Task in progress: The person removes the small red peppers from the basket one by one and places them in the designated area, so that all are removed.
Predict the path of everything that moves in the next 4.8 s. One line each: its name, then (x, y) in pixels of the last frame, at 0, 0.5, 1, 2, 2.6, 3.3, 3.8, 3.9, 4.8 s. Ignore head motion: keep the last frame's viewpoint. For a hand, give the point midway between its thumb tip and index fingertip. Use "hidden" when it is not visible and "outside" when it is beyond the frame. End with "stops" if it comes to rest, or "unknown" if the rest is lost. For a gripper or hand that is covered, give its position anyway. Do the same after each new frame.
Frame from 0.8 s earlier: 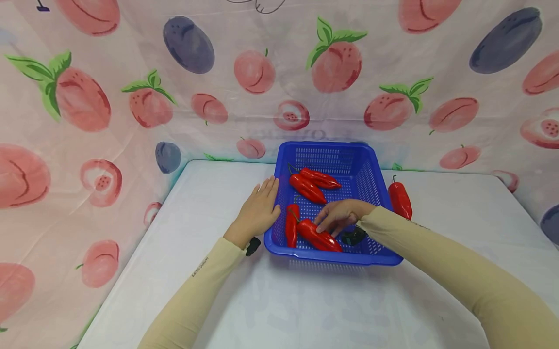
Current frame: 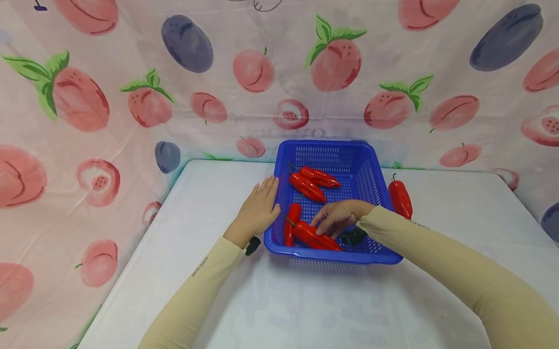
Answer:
red pepper: (315, 238) (314, 237) (313, 239) (314, 225) (309, 215) (308, 200) (309, 189) (310, 187) (320, 171)
right hand: (315, 234) (311, 231) (313, 237) (313, 219) (311, 209) (313, 195) (315, 183) (316, 181) (324, 168)

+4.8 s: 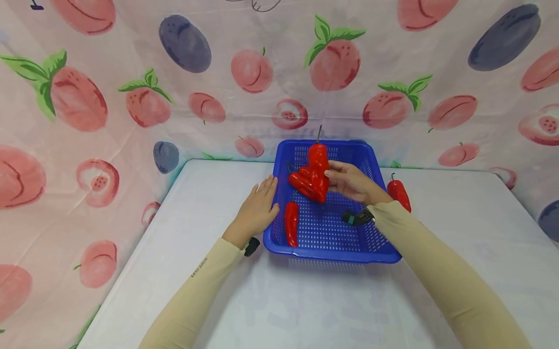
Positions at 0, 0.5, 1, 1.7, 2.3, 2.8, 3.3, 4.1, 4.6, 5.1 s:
red pepper: (319, 171) (332, 163) (355, 163) (384, 162) (409, 165) (425, 169) (433, 175) (439, 180) (437, 184) (432, 189)
right hand: (323, 168) (336, 162) (358, 161) (390, 160) (414, 160) (431, 165) (439, 170) (446, 176) (443, 181) (437, 185)

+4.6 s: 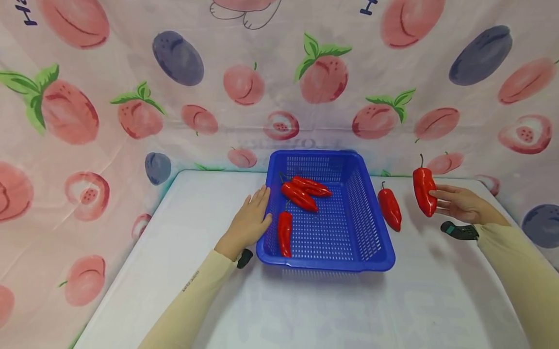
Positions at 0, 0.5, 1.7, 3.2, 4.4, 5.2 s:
red pepper: (425, 191) (420, 196) (412, 203) (407, 205) stops
right hand: (430, 188) (424, 193) (419, 200) (415, 204) stops

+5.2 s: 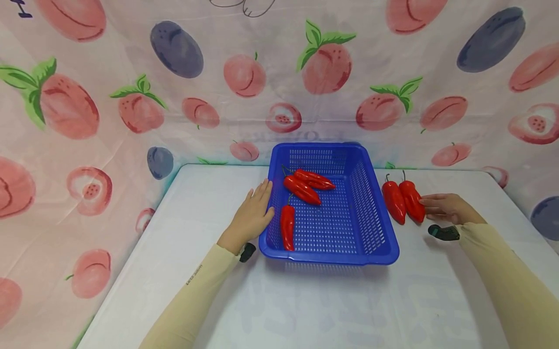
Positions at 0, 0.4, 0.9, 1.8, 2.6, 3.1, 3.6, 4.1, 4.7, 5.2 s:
right hand: (422, 200) (424, 198) (425, 197) (427, 191) (434, 176) (433, 166) (416, 160) (396, 161) (366, 165) (340, 174)

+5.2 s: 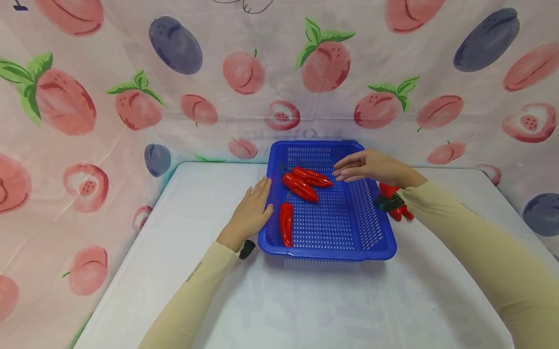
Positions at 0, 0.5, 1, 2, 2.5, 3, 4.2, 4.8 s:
right hand: (339, 171) (317, 183) (301, 198) (296, 215) (295, 217) (290, 218) stops

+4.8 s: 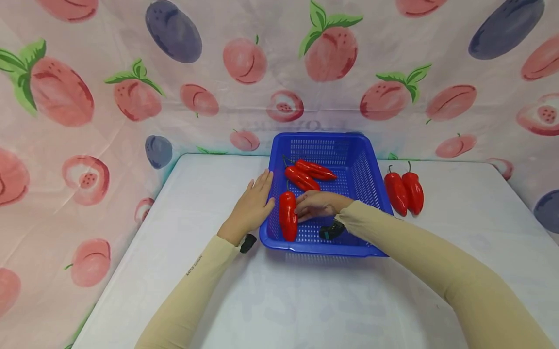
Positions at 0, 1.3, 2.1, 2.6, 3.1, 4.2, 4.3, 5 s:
red pepper: (288, 216) (287, 208) (289, 195) (291, 188) (295, 177) (311, 157) (315, 157) (345, 158)
right hand: (293, 212) (290, 200) (293, 186) (296, 180) (300, 170) (318, 152) (322, 151) (349, 152)

